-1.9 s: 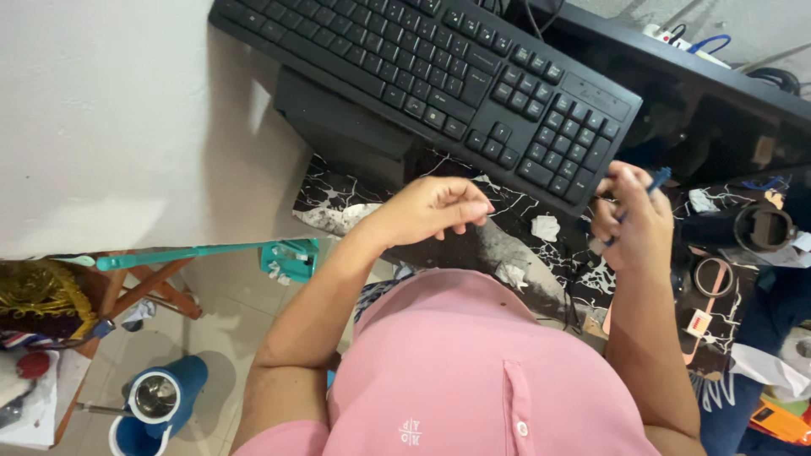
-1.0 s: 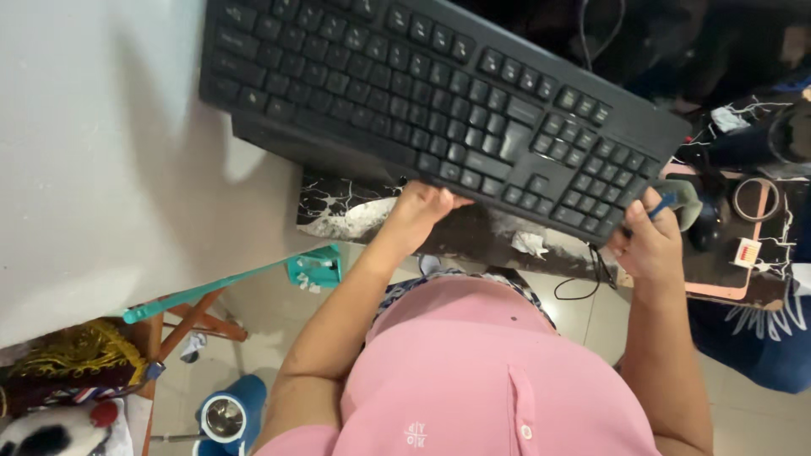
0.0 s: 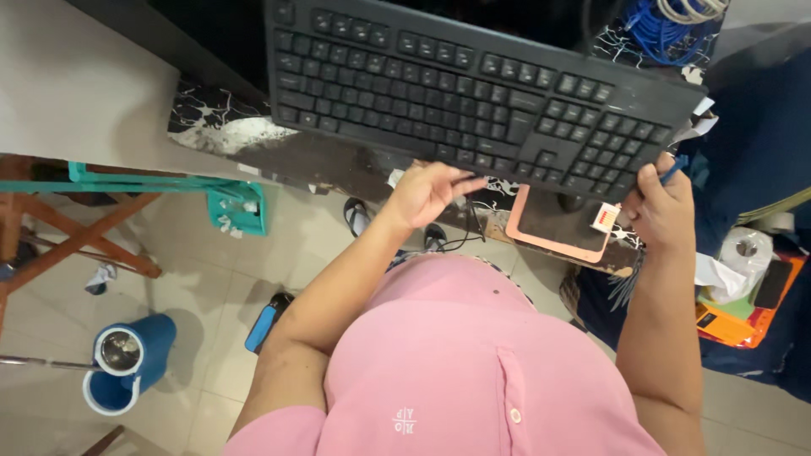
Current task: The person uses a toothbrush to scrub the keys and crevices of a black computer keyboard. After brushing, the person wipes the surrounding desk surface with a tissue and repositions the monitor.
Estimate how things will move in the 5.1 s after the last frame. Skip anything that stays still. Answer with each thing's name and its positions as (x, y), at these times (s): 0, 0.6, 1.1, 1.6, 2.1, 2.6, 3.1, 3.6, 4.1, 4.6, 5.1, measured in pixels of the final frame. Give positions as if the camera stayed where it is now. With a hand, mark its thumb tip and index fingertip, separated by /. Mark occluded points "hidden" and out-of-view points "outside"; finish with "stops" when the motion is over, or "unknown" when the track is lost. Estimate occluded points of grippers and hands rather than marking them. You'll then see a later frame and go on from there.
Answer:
black computer keyboard: (471, 101) (472, 95) (471, 93) (478, 97) (476, 97) (482, 100) (499, 99) (525, 101) (510, 101) (514, 108) (516, 113)
small blue cleaning brush: (656, 187) (724, 172) (714, 167) (689, 143) (755, 109) (701, 100) (634, 110) (532, 104) (561, 106) (583, 96) (501, 91)
left hand: (449, 170)/(466, 157) (460, 159)/(477, 154) (457, 158)/(471, 153) (459, 160)/(474, 155) (459, 161)/(475, 157) (464, 163)/(481, 157) (493, 165)/(503, 161) (527, 176)/(536, 159) (513, 173)/(517, 171) (519, 181)/(522, 176) (530, 186)/(532, 189)
right hand: (648, 163)/(638, 159) (745, 140)/(702, 148) (739, 158)/(707, 163) (683, 145)/(676, 141) (748, 109)/(736, 101) (700, 95)/(691, 95) (631, 99)/(625, 111) (524, 99)/(521, 90) (558, 98)/(552, 95) (582, 80)/(571, 87) (494, 78)/(493, 87)

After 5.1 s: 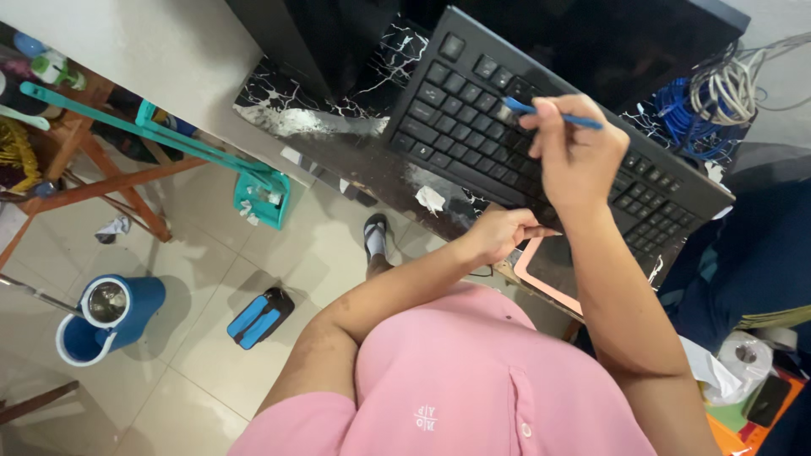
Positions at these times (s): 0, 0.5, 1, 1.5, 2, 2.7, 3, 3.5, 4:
black computer keyboard: (542, 144) (545, 144) (549, 144) (522, 119) (524, 117) (541, 136) (531, 128) (532, 132) (513, 123)
small blue cleaning brush: (547, 114) (519, 69) (520, 106) (634, 187) (578, 172) (494, 104) (574, 176) (517, 121) (659, 177)
left hand: (535, 217)/(536, 220) (531, 216)/(529, 219) (534, 214)/(535, 209) (510, 189)/(518, 187) (511, 189)/(522, 183) (530, 207)/(536, 208) (521, 206)/(529, 196) (523, 210)/(532, 196) (507, 192)/(518, 184)
right hand: (545, 100)/(540, 109) (519, 58)/(509, 59) (517, 117)/(518, 99) (631, 191)/(630, 180) (576, 177)/(574, 166) (496, 111)/(490, 101) (569, 178)/(569, 170) (517, 133)/(514, 118) (652, 177)/(647, 170)

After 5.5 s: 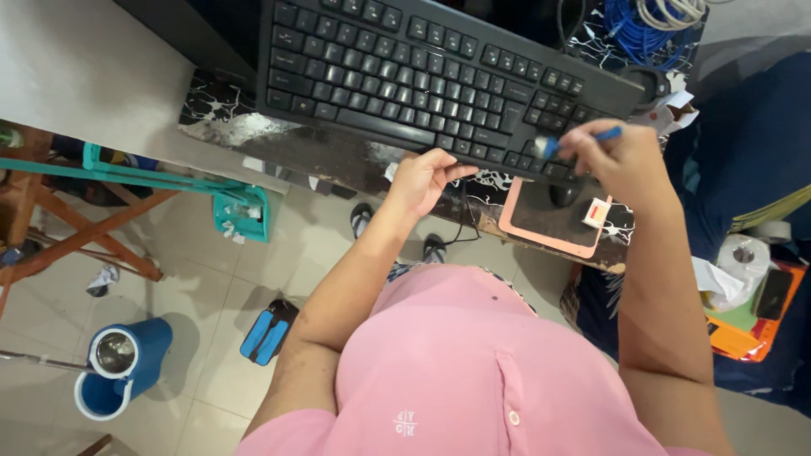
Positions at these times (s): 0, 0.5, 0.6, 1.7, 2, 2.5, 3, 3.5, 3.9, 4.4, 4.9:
black computer keyboard: (441, 86) (431, 87) (433, 86) (471, 102) (467, 104) (466, 96) (468, 96) (474, 99) (474, 100) (477, 99) (468, 101)
small blue cleaning brush: (578, 141) (642, 111) (633, 110) (446, 85) (474, 131) (435, 106) (457, 107) (408, 98) (425, 91) (463, 91) (514, 104)
left hand: (448, 155)/(456, 157) (444, 154)/(452, 156) (443, 153)/(452, 156) (484, 173)/(491, 161) (478, 177)/(481, 157) (483, 169)/(489, 152) (483, 168)/(487, 156) (488, 177)/(493, 161) (487, 176)/(486, 152) (487, 173)/(494, 159) (480, 171)/(486, 155)
right hand: (578, 138)/(571, 142) (641, 102)/(629, 104) (629, 108)/(619, 108) (448, 87)/(438, 75) (471, 135)/(476, 130) (447, 119)/(438, 108) (457, 109)/(451, 104) (405, 99)/(401, 94) (442, 101)/(433, 94) (467, 103)/(461, 90) (520, 111)/(509, 101)

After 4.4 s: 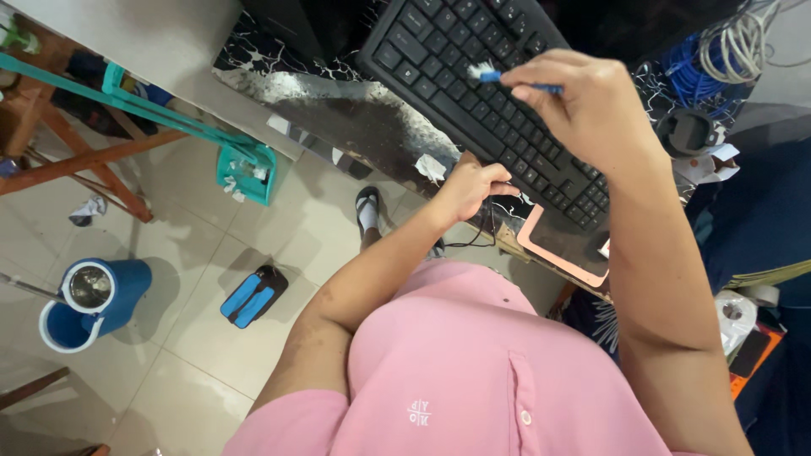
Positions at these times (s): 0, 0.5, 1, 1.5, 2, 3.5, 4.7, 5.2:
black computer keyboard: (509, 94) (501, 94) (494, 85) (496, 75) (489, 78) (495, 77) stops
small blue cleaning brush: (514, 80) (560, 103) (583, 136) (592, 166) (614, 157) (622, 193) (735, 145) (693, 170)
left hand: (506, 171)/(515, 158) (500, 167)/(508, 152) (493, 158)/(504, 146) (490, 151)/(499, 144) (485, 150)/(496, 144) (476, 143)/(485, 150) (471, 148)/(478, 156) (473, 147)/(478, 153)
right hand: (516, 93)/(512, 78) (565, 111)/(555, 99) (585, 143)/(576, 128) (591, 173)/(586, 168) (619, 150)/(608, 149) (620, 193)/(618, 188) (737, 140)/(725, 137) (700, 168)/(689, 165)

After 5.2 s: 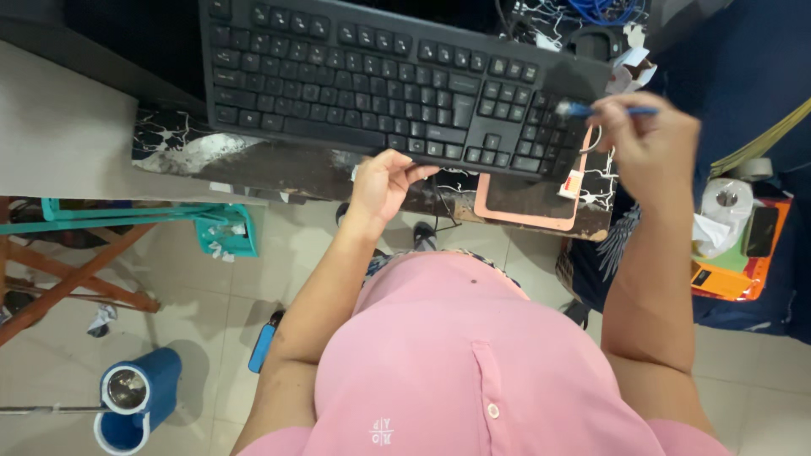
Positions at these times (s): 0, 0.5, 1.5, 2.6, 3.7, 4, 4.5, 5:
black computer keyboard: (395, 86) (395, 87) (395, 88) (397, 84) (407, 88) (397, 88) (424, 102) (430, 107)
small blue cleaning brush: (606, 110) (587, 170) (596, 149) (574, 162) (607, 148) (609, 148) (446, 160) (534, 121)
left hand: (403, 158)/(407, 162) (398, 156)/(401, 158) (394, 157)/(403, 155) (398, 158)/(405, 159) (403, 160)/(410, 166) (409, 159)/(415, 165) (441, 171)/(449, 162) (451, 176)/(454, 156)
right hand: (611, 107)/(601, 107) (588, 165)/(578, 171) (599, 151)/(587, 146) (575, 159)/(566, 158) (609, 152)/(601, 151) (608, 146)/(603, 140) (446, 167)/(443, 157) (527, 119)/(524, 114)

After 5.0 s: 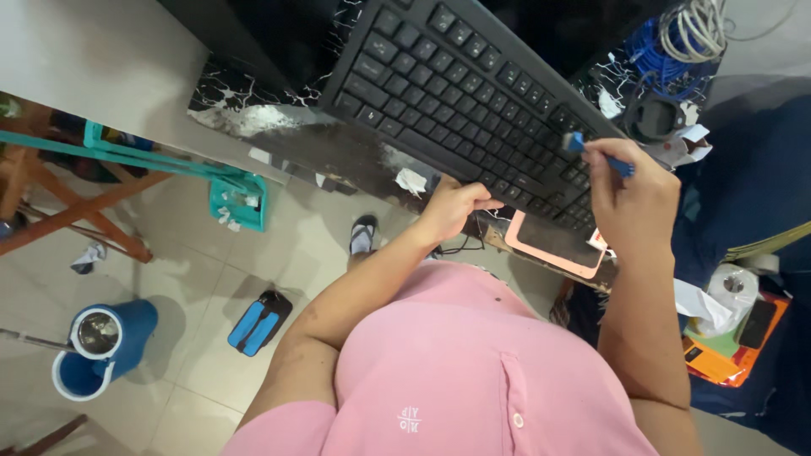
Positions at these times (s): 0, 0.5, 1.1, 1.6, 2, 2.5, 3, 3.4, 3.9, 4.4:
black computer keyboard: (484, 119) (496, 117) (500, 123) (503, 126) (489, 112) (502, 119) (503, 121) (507, 120) (523, 100) (509, 96)
small blue cleaning brush: (598, 155) (567, 127) (635, 122) (638, 110) (623, 184) (612, 158) (549, 79) (544, 48) (464, 103) (478, 164)
left hand: (485, 190)/(493, 172) (487, 196)/(494, 171) (487, 202)/(498, 180) (487, 207)/(498, 184) (477, 191)/(488, 174) (489, 198)/(498, 178) (490, 203)/(499, 183) (496, 199)/(509, 188) (509, 184)/(518, 177) (496, 170)/(504, 170)
right hand: (592, 151)/(591, 145) (577, 122)/(574, 118) (642, 126)/(639, 120) (645, 105)/(644, 108) (627, 181)/(630, 182) (612, 166)/(613, 157) (551, 80)/(543, 73) (547, 55)/(541, 50) (467, 129)/(458, 102) (481, 189)/(476, 176)

